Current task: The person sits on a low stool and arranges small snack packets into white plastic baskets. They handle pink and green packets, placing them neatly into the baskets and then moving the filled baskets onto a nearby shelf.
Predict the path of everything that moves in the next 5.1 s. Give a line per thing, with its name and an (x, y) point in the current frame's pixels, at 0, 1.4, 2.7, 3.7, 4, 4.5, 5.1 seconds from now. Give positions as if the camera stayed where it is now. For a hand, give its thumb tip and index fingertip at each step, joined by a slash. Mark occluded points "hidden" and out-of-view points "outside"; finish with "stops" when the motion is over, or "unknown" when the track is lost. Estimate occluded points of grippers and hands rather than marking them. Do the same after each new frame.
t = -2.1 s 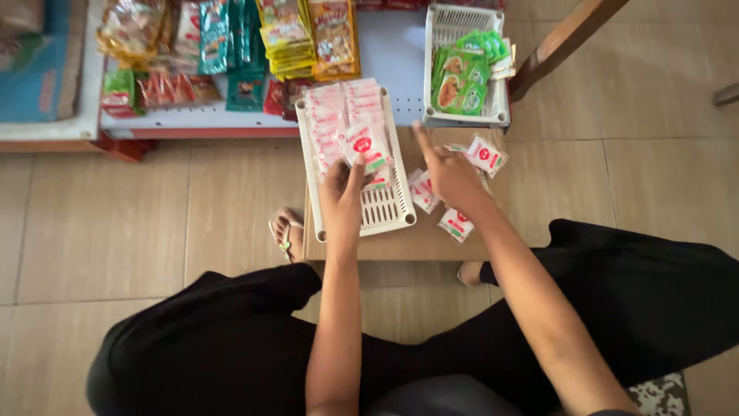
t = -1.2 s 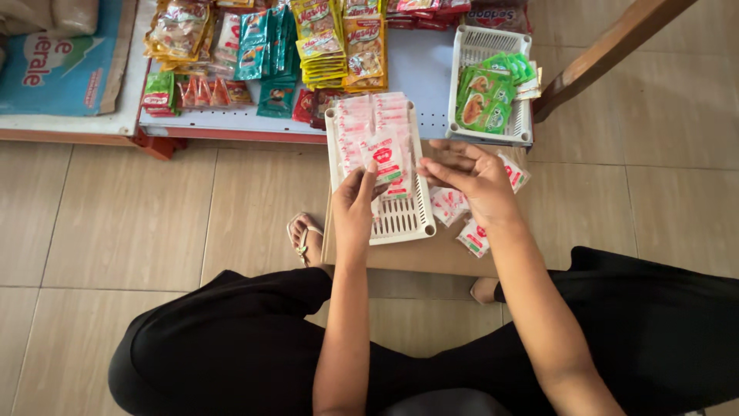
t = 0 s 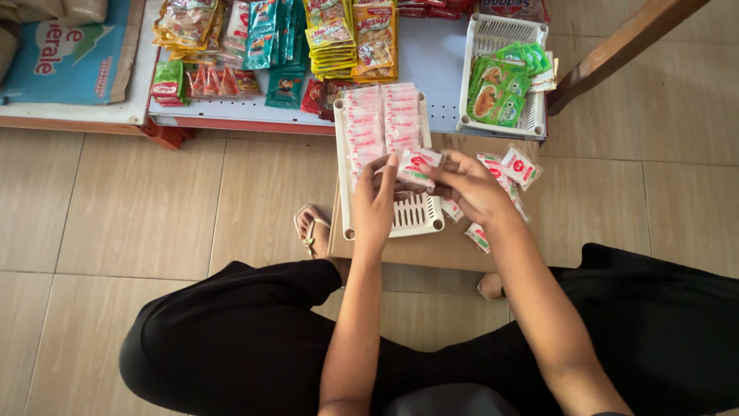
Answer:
pink and white sachet: (418, 166) (416, 182) hidden (411, 184) (411, 184) hidden hidden
pink and white sachet: (493, 169) (493, 169) (493, 169) (480, 178) (483, 162) (452, 152) (411, 165)
left hand: (392, 161)/(396, 157) (350, 160)/(351, 148) (417, 167)/(422, 157) (406, 163)/(411, 152) (408, 168)/(412, 158) (434, 176)/(429, 167) (382, 156)/(401, 171)
right hand: (431, 168)/(427, 157) (429, 183)/(429, 173) (473, 197)/(467, 164) (463, 184)/(468, 168) (476, 165)/(483, 154) (469, 150)/(470, 143) (434, 165)/(430, 156)

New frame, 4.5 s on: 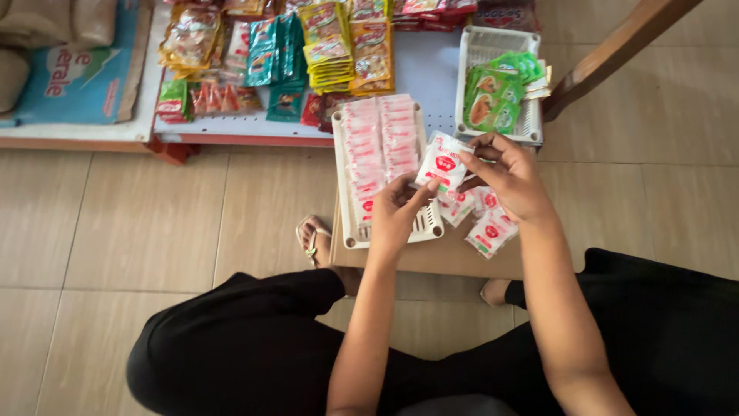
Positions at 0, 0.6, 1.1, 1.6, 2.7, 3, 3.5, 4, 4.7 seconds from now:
pink and white sachet: (445, 163) (413, 172) (408, 178) (412, 171) (429, 181) (423, 187) (411, 197) (413, 190) (413, 187)
left hand: (434, 184)/(430, 175) (382, 166)/(402, 179) (393, 179)/(393, 190) (394, 179)/(390, 170) (409, 185)/(405, 182) (396, 185)/(393, 177) (371, 186)/(350, 165) (372, 187)/(348, 168) (380, 192)/(345, 161)
right hand: (468, 158)/(469, 150) (434, 173)/(431, 164) (423, 187)/(417, 160) (414, 192)/(411, 167) (437, 195)/(433, 180) (439, 193)/(441, 178) (417, 194)/(428, 170) (420, 205)/(425, 165) (415, 208)/(414, 164)

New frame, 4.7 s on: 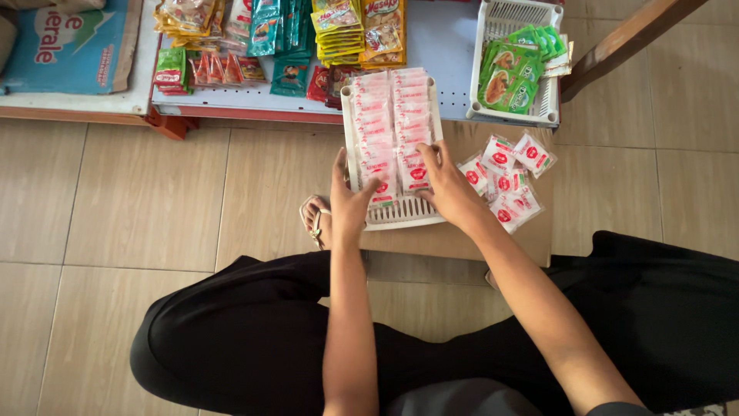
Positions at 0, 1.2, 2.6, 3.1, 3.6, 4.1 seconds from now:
pink and white sachet: (532, 154) (532, 154) (436, 157) (425, 159) (430, 165) (416, 193)
left hand: (382, 177)/(345, 145) (381, 201)/(366, 139) (430, 166)/(428, 150) (408, 169)/(407, 158) (397, 168)/(404, 158) (364, 171)/(364, 162)
right hand: (417, 194)/(417, 148) (442, 179)/(453, 114) (445, 155)/(447, 143) (448, 148)/(443, 148) (443, 161)/(444, 150) (420, 195)/(420, 179)

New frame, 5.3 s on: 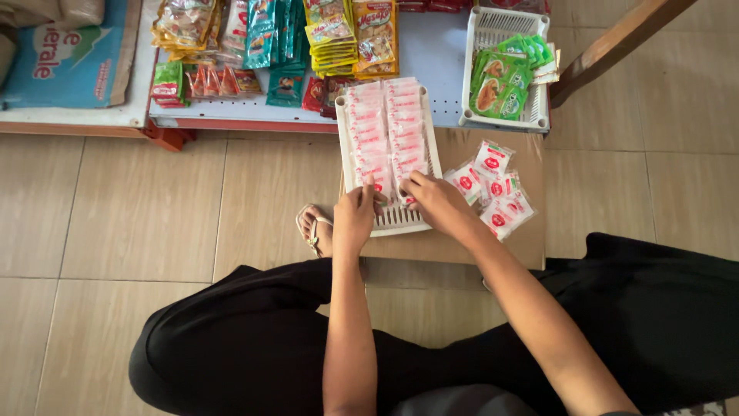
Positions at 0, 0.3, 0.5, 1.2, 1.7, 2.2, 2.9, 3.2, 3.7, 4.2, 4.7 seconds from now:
pink and white sachet: (492, 161) (492, 161) (492, 161) (492, 161) (481, 141) (403, 172) (398, 169) (399, 175) (376, 197) (378, 198) (377, 190)
left hand: (372, 180)/(383, 199) (384, 185)/(379, 203) (388, 189)/(391, 195) (427, 180)/(422, 169) (424, 172)/(417, 162) (384, 168)/(384, 158) (393, 182)/(377, 164) (364, 174)/(363, 154) (345, 171)/(347, 165) (355, 187)/(349, 168) (356, 185)/(348, 170)
right hand: (412, 208)/(404, 189) (411, 202)/(407, 184) (412, 210)/(404, 183) (489, 169)/(501, 143) (488, 148)/(497, 126) (422, 170)/(423, 169) (417, 178)/(415, 152) (416, 179)/(422, 161) (386, 199)/(386, 170) (387, 210)/(377, 189) (378, 198)/(370, 174)

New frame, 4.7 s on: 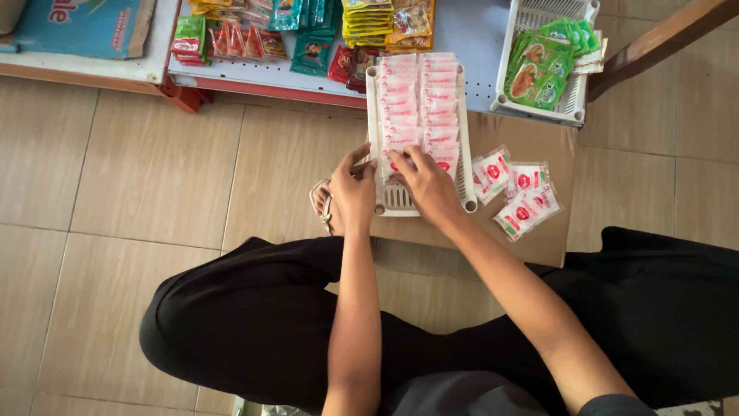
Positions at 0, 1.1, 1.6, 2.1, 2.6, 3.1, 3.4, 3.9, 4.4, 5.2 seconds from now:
pink and white sachet: (492, 171) (492, 171) (495, 161) (500, 120) (454, 137) (463, 146) (455, 151) (452, 149) (441, 134) (446, 140)
left hand: (373, 164)/(367, 148) (389, 140)/(397, 127) (431, 156)/(443, 145) (442, 160)/(444, 141) (436, 152)/(436, 141) (438, 157)/(436, 143) (431, 152)/(432, 153) (433, 153)/(420, 136) (456, 170)/(422, 125) (438, 162)/(423, 148)
right hand: (395, 179)/(390, 153) (497, 161)/(491, 125) (488, 159)/(490, 141) (499, 131)/(510, 110) (470, 135)/(463, 133) (465, 148)/(459, 142) (462, 150)/(457, 143) (463, 146)/(459, 140) (455, 141)/(454, 136) (458, 142)/(456, 127)

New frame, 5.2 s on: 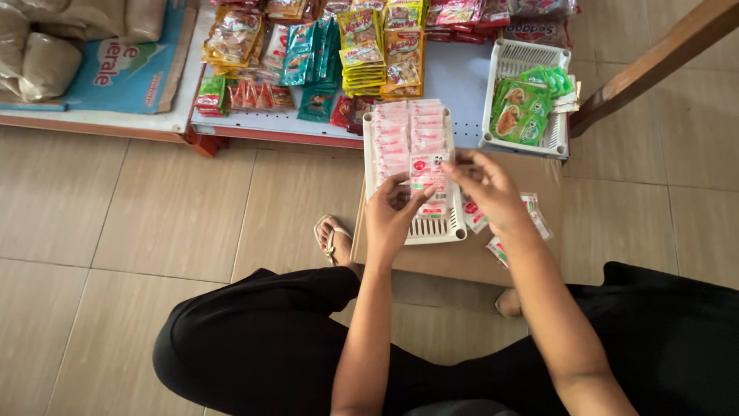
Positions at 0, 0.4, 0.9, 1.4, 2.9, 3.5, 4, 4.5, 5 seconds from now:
pink and white sachet: (428, 171) (424, 176) (439, 158) (418, 174) (411, 174) (414, 175) (424, 166) (430, 188) (400, 200)
left hand: (430, 190)/(417, 178) (404, 178)/(407, 180) (443, 195)/(440, 169) (401, 177)/(400, 179) (395, 187)/(382, 151) (404, 181)/(376, 155) (421, 190)/(389, 157) (416, 191)/(408, 175) (365, 178)/(360, 168)
right hand: (448, 171)/(447, 158) (447, 166)/(446, 163) (456, 155)/(439, 149) (443, 169)/(432, 164) (430, 182)/(424, 173) (421, 187)/(416, 175) (432, 180)/(434, 157) (433, 202)/(432, 168) (406, 207)/(405, 183)

